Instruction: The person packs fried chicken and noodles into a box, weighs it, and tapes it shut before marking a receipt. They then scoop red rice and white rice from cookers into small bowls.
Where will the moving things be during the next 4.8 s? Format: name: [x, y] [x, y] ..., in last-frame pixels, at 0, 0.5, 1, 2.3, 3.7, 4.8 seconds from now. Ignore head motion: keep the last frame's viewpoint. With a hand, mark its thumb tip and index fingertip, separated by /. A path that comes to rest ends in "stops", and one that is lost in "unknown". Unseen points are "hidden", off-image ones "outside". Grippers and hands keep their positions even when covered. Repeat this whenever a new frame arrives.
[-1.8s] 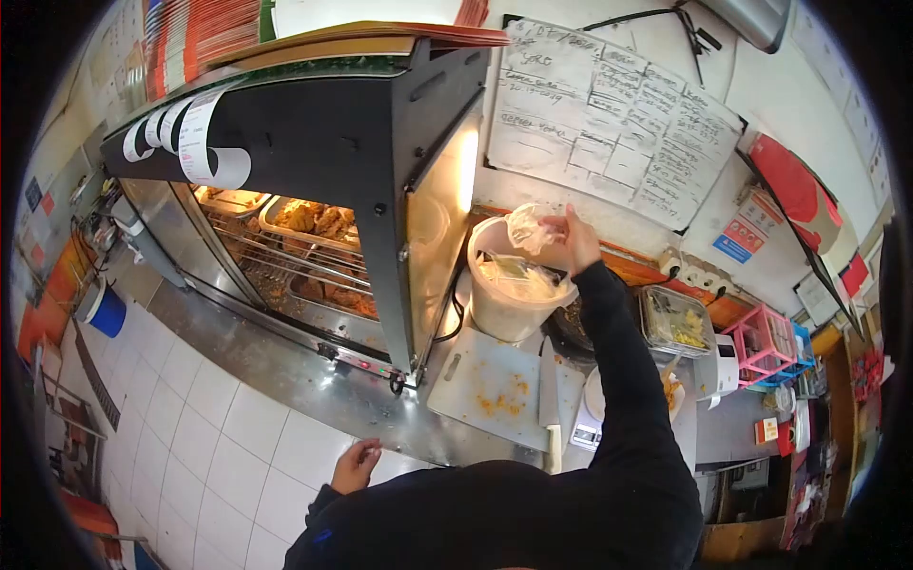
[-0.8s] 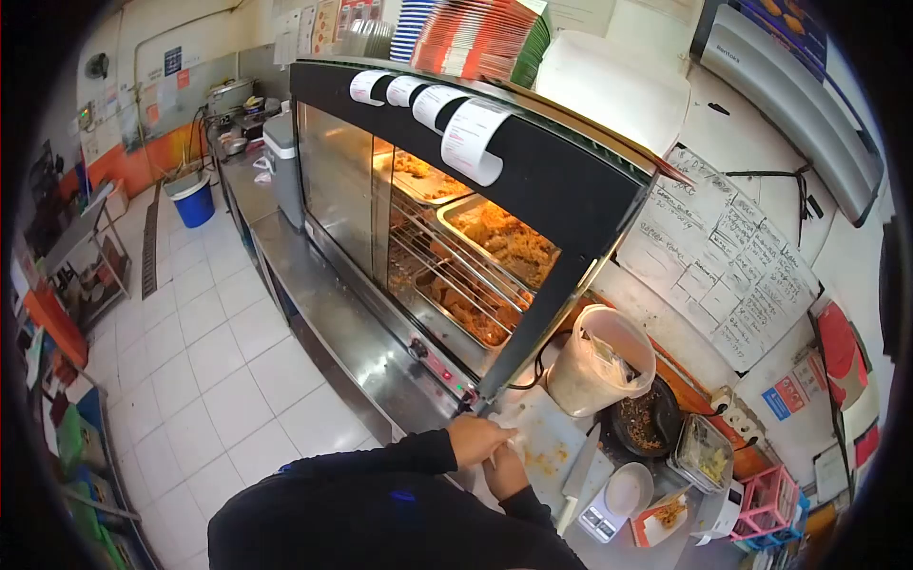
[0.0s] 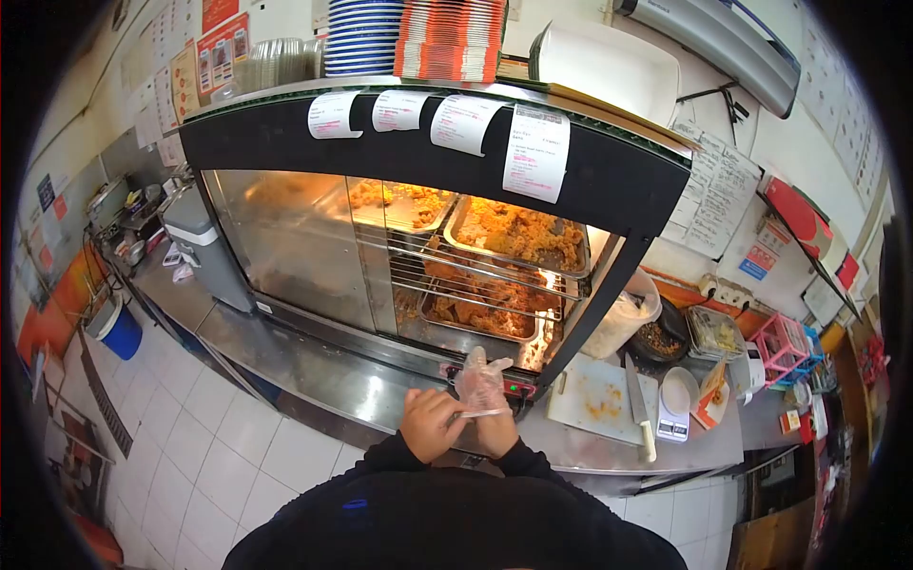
long white order receipt: [536, 152] [536, 152] [536, 152] [524, 178] [523, 150] [426, 152]
left hand: [467, 417]/[464, 411] [483, 449]/[472, 440] [514, 462]/[508, 459] [512, 245]/[488, 218] [465, 263]/[452, 243] outside
right hand: [476, 397]/[469, 378] [466, 405]/[464, 389] [576, 376]/[552, 354] [546, 112]/[548, 95] [554, 108]/[551, 89] outside

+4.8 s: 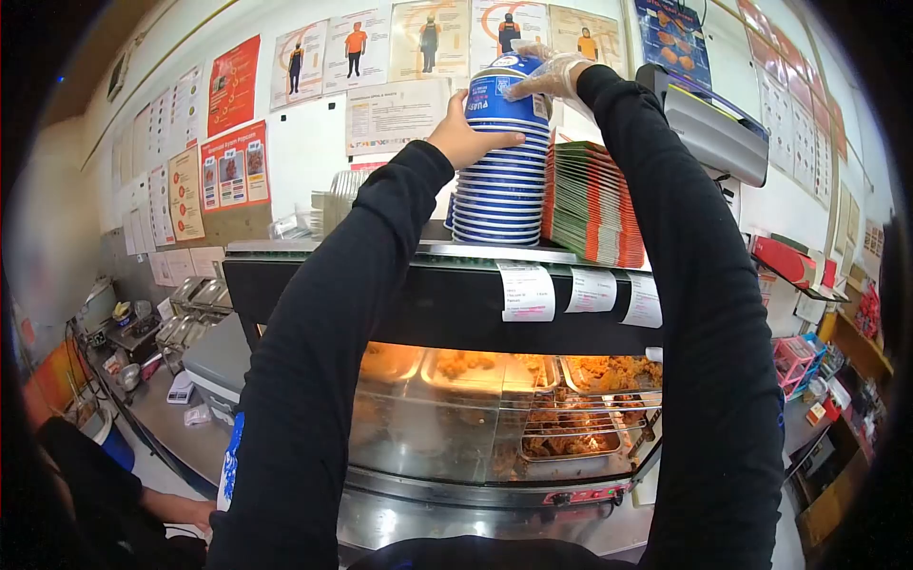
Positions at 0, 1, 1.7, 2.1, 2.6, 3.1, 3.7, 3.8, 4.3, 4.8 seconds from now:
small blue paper cup: [514, 64] [514, 6] [486, 81] [507, 392] hidden hidden hidden hidden hidden hidden
blue and white paper bowl: [506, 100] [503, 39] [325, 114] [265, 421] hidden hidden hidden hidden hidden hidden
blue and white paper bowl: [506, 121] [500, 58] [333, 146] [301, 442] hidden hidden hidden hidden hidden hidden
blue and white paper bowl: [506, 130] [509, 69] [337, 164] [294, 534] hidden hidden hidden hidden hidden hidden
left hand: [520, 139]/[462, 92] [529, 82]/[461, 17] [291, 158]/[264, 127] [235, 496]/[187, 447] unknown
right hand: [508, 96]/[520, 49] [520, 29]/outside [503, 101]/[500, 47] [326, 536]/[204, 401] unknown

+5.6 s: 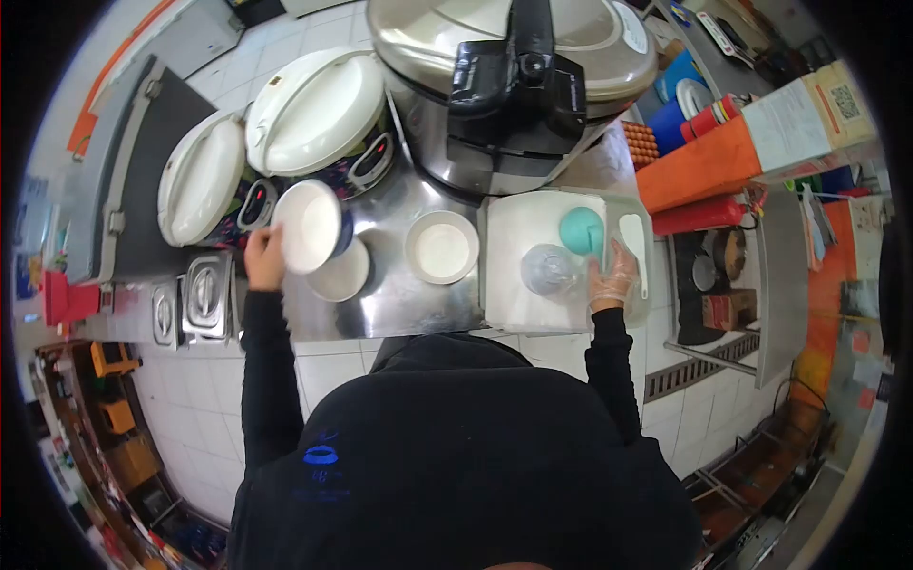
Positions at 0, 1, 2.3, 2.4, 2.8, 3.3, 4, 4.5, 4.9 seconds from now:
blue and white paper bowl: [308, 225] [382, 205] [379, 223] stops
plastic-wrapped portioning bowl: [549, 271] [545, 274] [176, 322] [169, 336] [170, 340] [201, 302] [143, 261] [186, 175] [192, 168]
white rice paddle: [635, 248] [635, 248] [635, 248] [635, 248] [635, 248] [635, 248] [689, 225] [200, 165] [201, 175]
white lid of floral rice cooker: [203, 178] [203, 178] [195, 189] [200, 187] [189, 71] [205, 66] stops
left hand: [282, 225]/[281, 235] [351, 206]/[339, 207] [149, 353]/[168, 308] [146, 366]/[162, 321] [148, 366]/[163, 329] [172, 333]/[189, 289] [134, 261]/[140, 240] [178, 172]/[166, 169] [179, 170]/[172, 170]
right hand: [592, 262]/[614, 241] [557, 291]/[563, 273] [153, 223]/[162, 190] [159, 224]/[169, 194] [149, 21]/[163, 37] [223, 246]/[211, 190] [652, 257]/[651, 247] [201, 174]/[214, 166] [190, 182]/[203, 180]

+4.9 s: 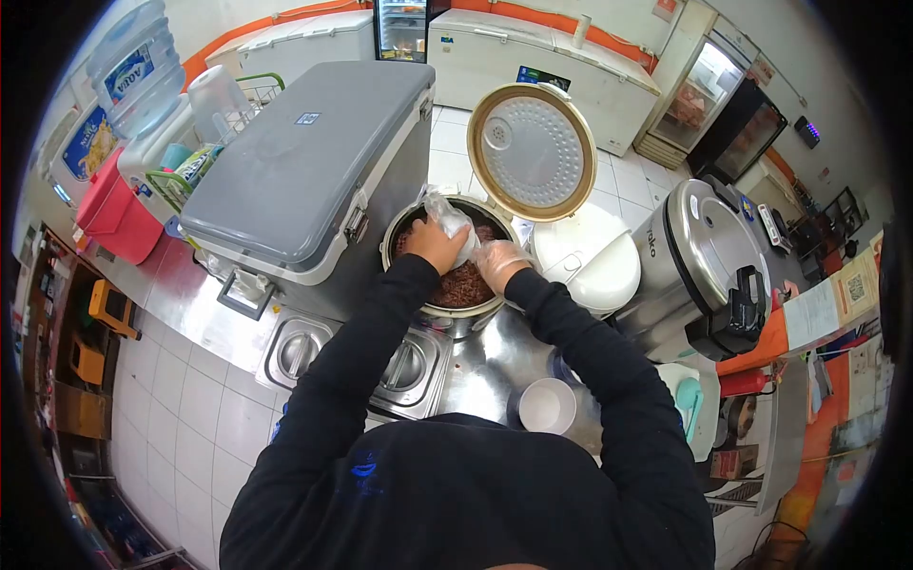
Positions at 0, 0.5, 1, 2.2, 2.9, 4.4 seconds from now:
plastic-wrapped portioning bowl: [456, 234] [434, 234] [433, 243] [515, 398] [459, 389] [461, 257]
white rice paddle: [481, 252] [458, 234] [448, 232] [577, 385] [559, 359] [495, 260]
left hand: [466, 232]/[432, 218] [413, 215]/[440, 212] [399, 225]/[428, 217] [490, 403]/[513, 374] [489, 404]/[454, 369] [470, 243]/[438, 230]
right hand: [475, 254]/[483, 259] [484, 248]/[490, 242] [469, 246]/[467, 239] [601, 399]/[590, 391] [591, 380]/[589, 368] [499, 266]/[506, 268]

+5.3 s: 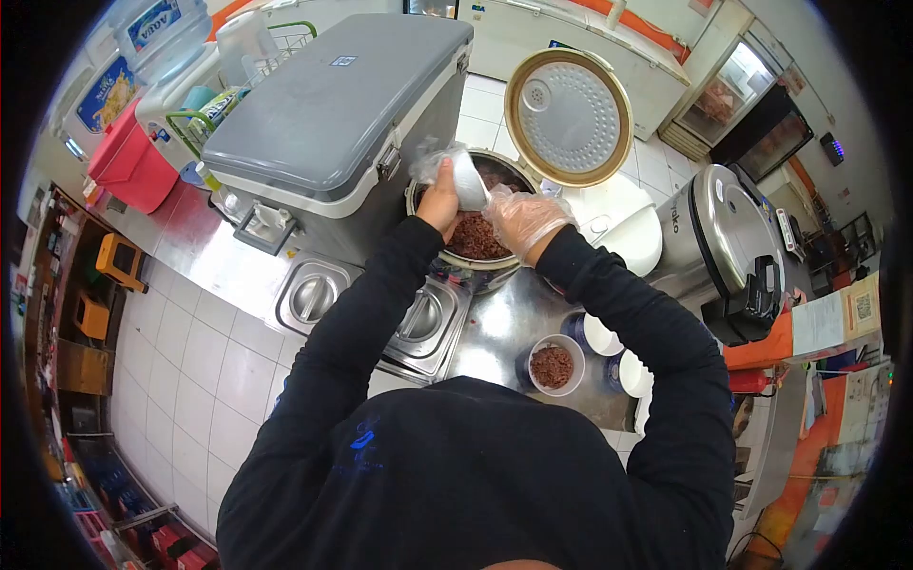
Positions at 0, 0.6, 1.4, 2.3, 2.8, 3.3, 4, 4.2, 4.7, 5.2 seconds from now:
plastic-wrapped portioning bowl: [462, 180] [505, 226] [624, 323] [454, 290] [423, 305] [421, 259] [415, 325] [490, 323] [588, 329] [622, 286]
white rice paddle: [494, 199] [602, 226] hidden [630, 325] [552, 376] [644, 82] [802, 269] [820, 269] hidden hidden
white lid of floral rice cooker: [568, 117] [568, 117] [568, 117] [568, 117] [568, 117] [569, 118] [490, 187] stops
large steel rice cooker lid: [739, 239] [739, 239] [739, 239] [739, 239] [739, 239] [739, 239] [739, 239] [743, 235] [772, 140] [767, 145]
left hand: [444, 159]/[468, 163] [460, 219]/[512, 207] [624, 349]/[625, 306] [472, 329]/[455, 269] [433, 342]/[421, 281] [404, 268]/[420, 246] [382, 353]/[408, 316] [460, 348]/[481, 311] [596, 365]/[569, 316] [631, 309]/[605, 272]
right hand: [502, 210]/[505, 208] [625, 261]/[621, 253] [651, 345]/[651, 345] [665, 344]/[665, 335] [582, 385]/[584, 384] [645, 120]/[647, 117] [786, 291]/[785, 305] [807, 285]/[792, 291] [805, 137]/[804, 147] [785, 177]/[790, 174]

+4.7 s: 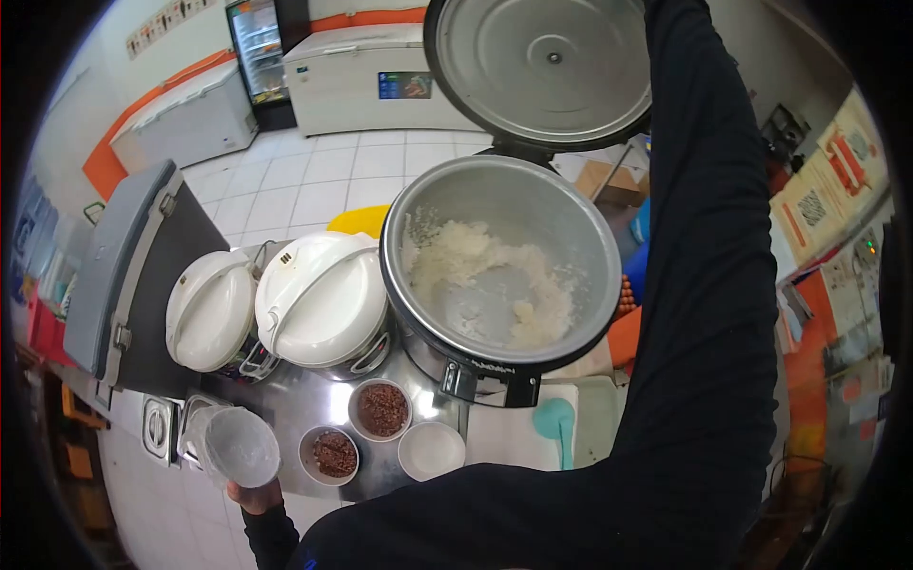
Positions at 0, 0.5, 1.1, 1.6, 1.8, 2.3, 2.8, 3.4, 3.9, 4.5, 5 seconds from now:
plastic-wrapped portioning bowl: [240, 446] [270, 394] [346, 290] [346, 283] [343, 285] [345, 282] [349, 278] [465, 243] [446, 242] [459, 256] [438, 258]
white rice paddle: hidden hidden [472, 227] [463, 223] [452, 250] [452, 306] [459, 291] [469, 265] [482, 229] [470, 263] [480, 206]
large steel rice cooker lid: [549, 60] [536, 73] [553, 65] stops
left hand: [227, 484]/[230, 434] [247, 429]/[259, 380] [304, 302]/[339, 272] [301, 291]/[337, 263] [296, 291]/[332, 264] [298, 288]/[335, 262] [320, 292]/[331, 261] [470, 233]/[466, 220] [399, 222]/[442, 212] [425, 247]/[459, 225] [386, 250]/[436, 215]
right hand: [567, 14]/[584, 32] [558, 96]/[578, 88] [488, 222]/[495, 215] [483, 222]/[492, 218] [465, 236]/[479, 233] [470, 307]/[477, 304] [482, 281]/[496, 284] [517, 264]/[518, 246] [541, 249]/[547, 238] [500, 273]/[523, 250] [518, 225]/[533, 225]

